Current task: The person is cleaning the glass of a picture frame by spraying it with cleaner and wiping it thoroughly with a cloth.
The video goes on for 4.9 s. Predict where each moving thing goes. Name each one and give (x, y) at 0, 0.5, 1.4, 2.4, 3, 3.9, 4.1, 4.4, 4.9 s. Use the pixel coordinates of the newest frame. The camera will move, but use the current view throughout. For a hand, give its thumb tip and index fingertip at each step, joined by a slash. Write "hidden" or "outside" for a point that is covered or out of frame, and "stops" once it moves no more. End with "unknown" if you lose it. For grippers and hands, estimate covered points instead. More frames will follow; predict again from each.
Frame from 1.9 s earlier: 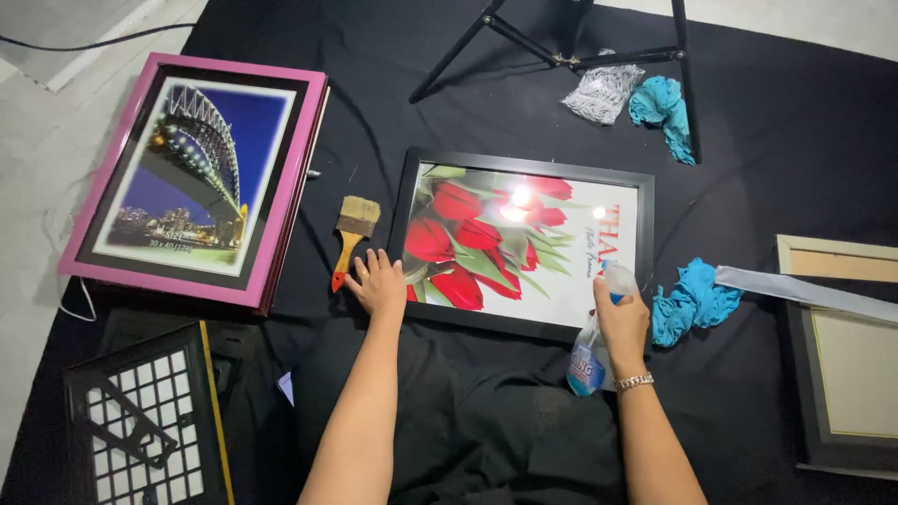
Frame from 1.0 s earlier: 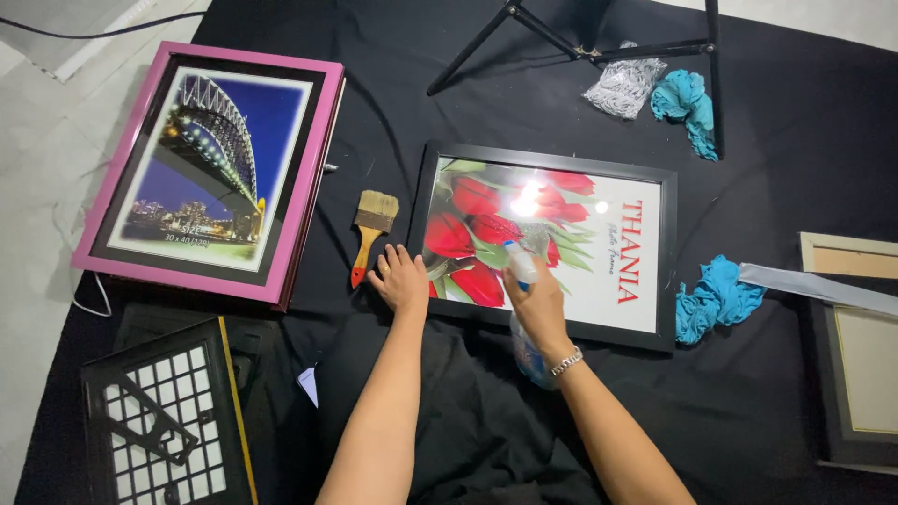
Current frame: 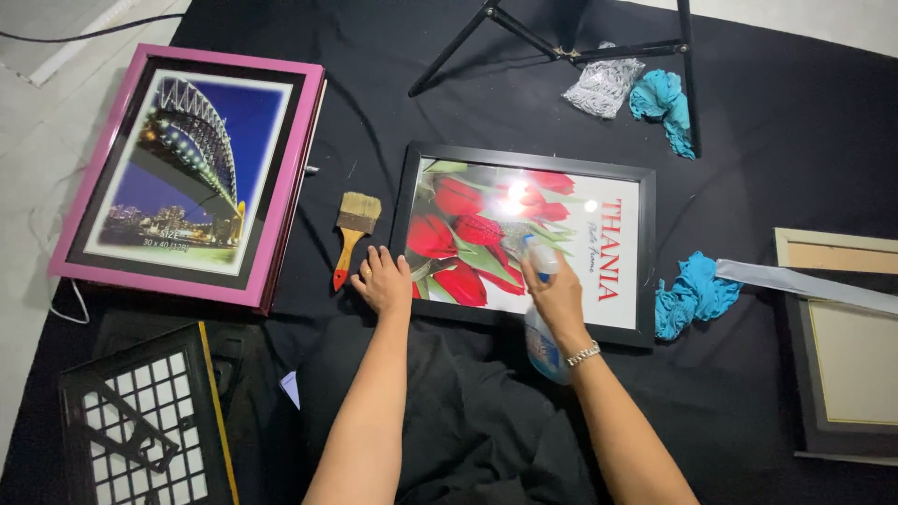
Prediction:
clear spray bottle with blue and white nozzle: (543, 317) (603, 327) (617, 314) (730, 211) stops
blue cleaning cloth: (695, 295) (695, 295) (695, 295) (689, 290) (725, 256) (504, 263) (474, 271) (590, 275) (494, 277)
left hand: (399, 257)/(381, 247) (398, 257)/(381, 248) (396, 257)/(380, 248) (398, 256)/(380, 247) (398, 255)/(381, 246) (403, 258)/(386, 247) (403, 259)/(386, 248) (406, 259)/(388, 252) (408, 260)/(390, 266)
right hand: (515, 257)/(533, 256) (599, 272)/(617, 271) (617, 266)/(636, 259) (676, 289)/(714, 302) (747, 269)/(749, 261) (462, 270)/(470, 248) (447, 289)/(437, 262) (582, 290)/(582, 270) (481, 296)/(471, 274)

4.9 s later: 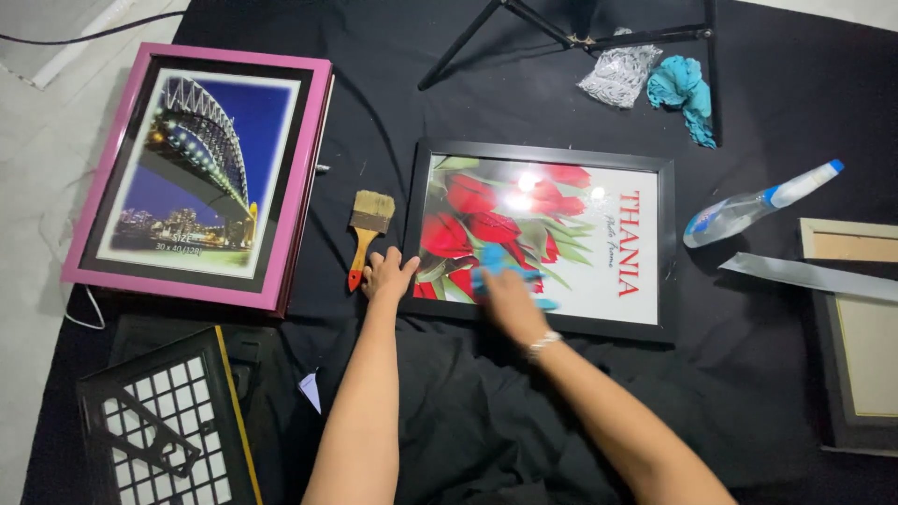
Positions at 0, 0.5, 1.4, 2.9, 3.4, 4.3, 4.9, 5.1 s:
blue cleaning cloth: (505, 274) (518, 282) (452, 274) (525, 215) (588, 206) (632, 201) (491, 186) (425, 182)
left hand: (417, 258)/(400, 264) (416, 255)/(397, 261) (414, 257)/(395, 272) (419, 255)/(404, 243) (421, 247)/(406, 230) stops
right hand: (493, 294)/(482, 271) (530, 301)/(519, 287) (424, 280)/(419, 276) (533, 215)/(531, 210) (566, 211)/(569, 206) (640, 203)/(643, 185) (461, 189)/(463, 181) (422, 177)/(417, 164)

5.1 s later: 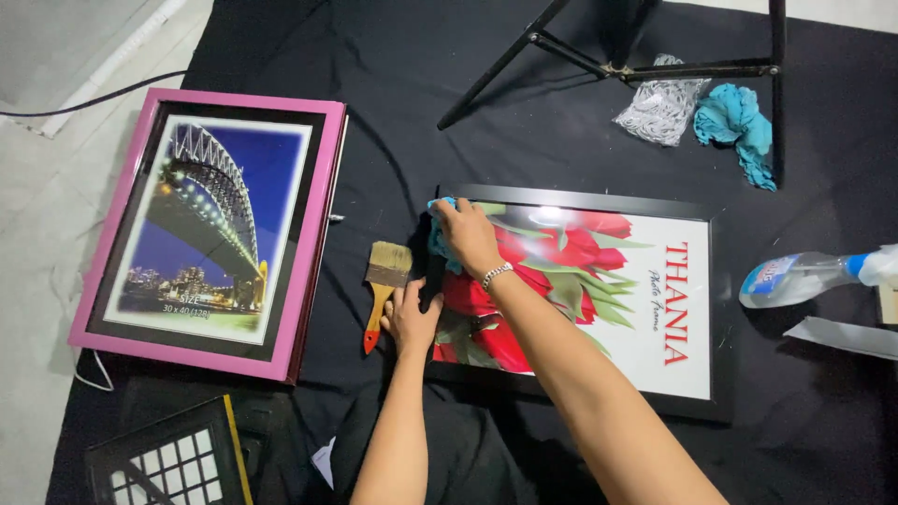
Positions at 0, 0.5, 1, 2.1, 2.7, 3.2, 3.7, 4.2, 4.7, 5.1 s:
blue cleaning cloth: (446, 231) (486, 224) (663, 243) (523, 218) (676, 232) (472, 232) (605, 225) (634, 226) (474, 215) (609, 239)
right hand: (443, 222)/(437, 209) (495, 240)/(487, 221) (676, 244)/(679, 226) (520, 236)/(511, 219) (670, 247)/(688, 230) (454, 240)/(449, 222) (612, 247)/(607, 225) (624, 241)/(630, 230) (473, 227)/(462, 212) (617, 244)/(615, 222)

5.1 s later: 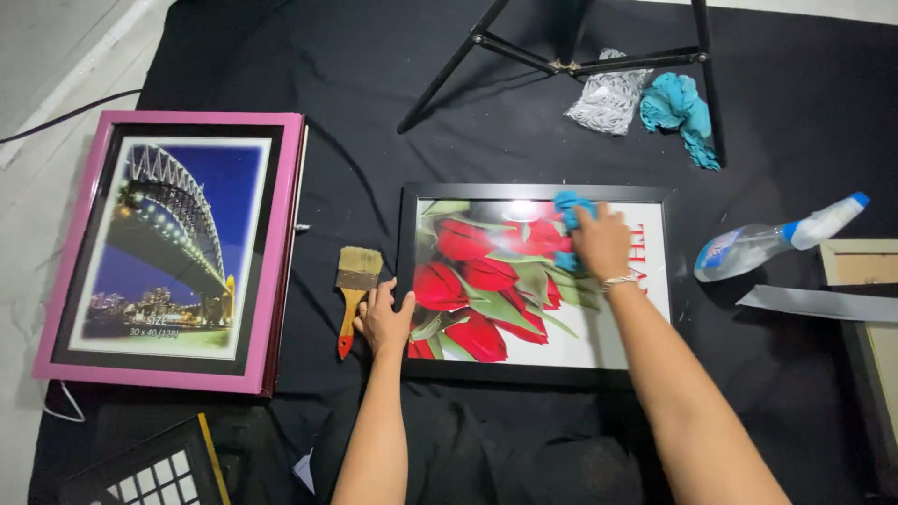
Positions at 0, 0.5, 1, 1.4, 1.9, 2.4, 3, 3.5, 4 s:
blue cleaning cloth: (572, 227) (640, 234) (651, 331) (648, 373) (545, 363) (472, 358) (439, 243) (456, 303) (470, 287)
right hand: (580, 231)/(577, 210) (643, 236)/(657, 218) (657, 335)/(666, 314) (662, 378)/(651, 359) (503, 367)/(492, 357) (426, 352)/(420, 346) (438, 227)/(428, 216) (447, 330)/(436, 307) (473, 282)/(459, 273)

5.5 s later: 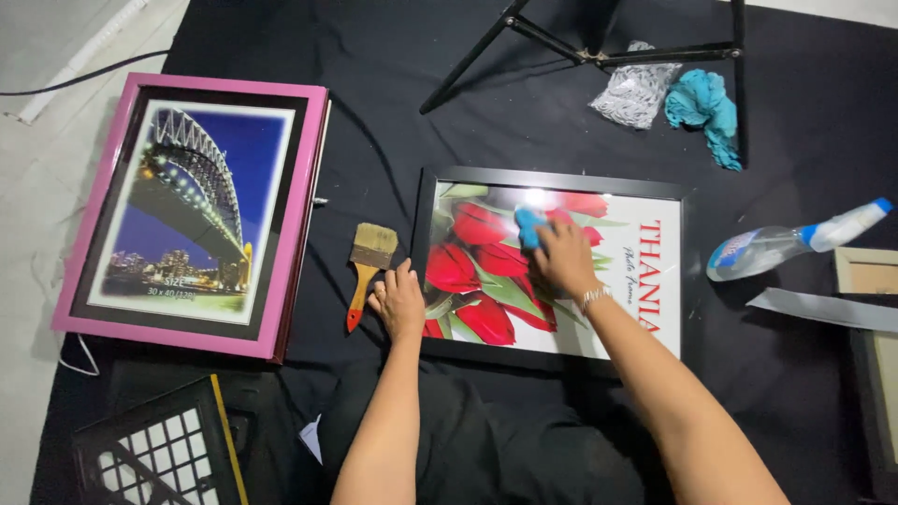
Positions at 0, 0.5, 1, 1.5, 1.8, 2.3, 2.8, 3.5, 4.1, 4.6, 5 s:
blue cleaning cloth: (535, 231) (535, 289) (570, 234) (572, 328) (610, 257) (613, 282) (635, 288) (645, 313) (648, 277) (648, 290) (643, 362)
right hand: (538, 249)/(536, 229) (553, 305)/(543, 287) (569, 234)/(572, 215) (588, 338)/(574, 325) (612, 229)/(615, 215) (609, 298)/(608, 277) (639, 264)/(639, 249) (639, 335)/(641, 303) (655, 238)/(660, 220) (654, 278)/(659, 261) (655, 370)/(642, 352)

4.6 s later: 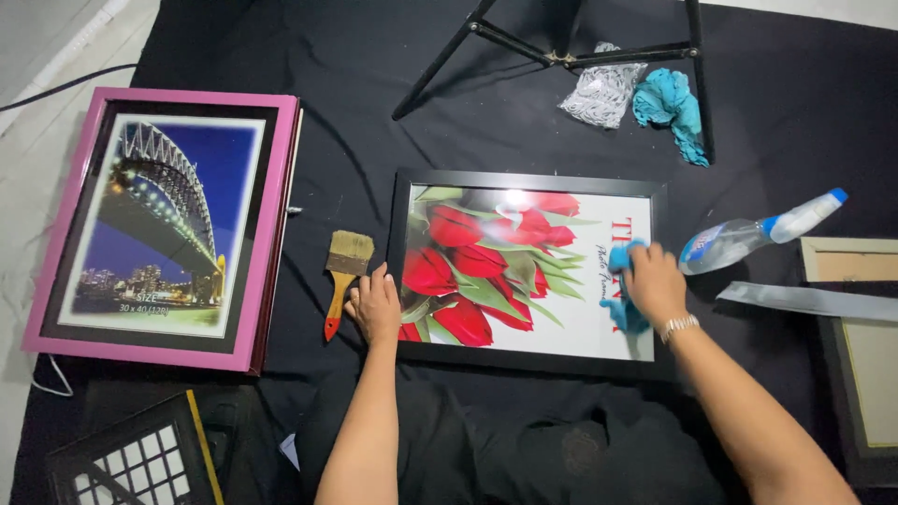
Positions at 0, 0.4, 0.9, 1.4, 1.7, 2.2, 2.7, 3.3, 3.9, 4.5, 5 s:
blue cleaning cloth: (624, 285) (622, 357) (441, 333) (528, 342) (622, 327) (462, 308) (542, 294) (541, 278) (553, 261) (501, 246) (508, 243)
right hand: (630, 273)/(634, 256) (634, 363)/(620, 347) (431, 335)/(424, 327) (539, 321)/(529, 315) (632, 316)/(638, 297) (438, 295)/(436, 286) (551, 284)/(548, 263) (515, 261)/(521, 241) (562, 250)/(558, 227) (475, 233)/(478, 209) (516, 228)/(506, 208)

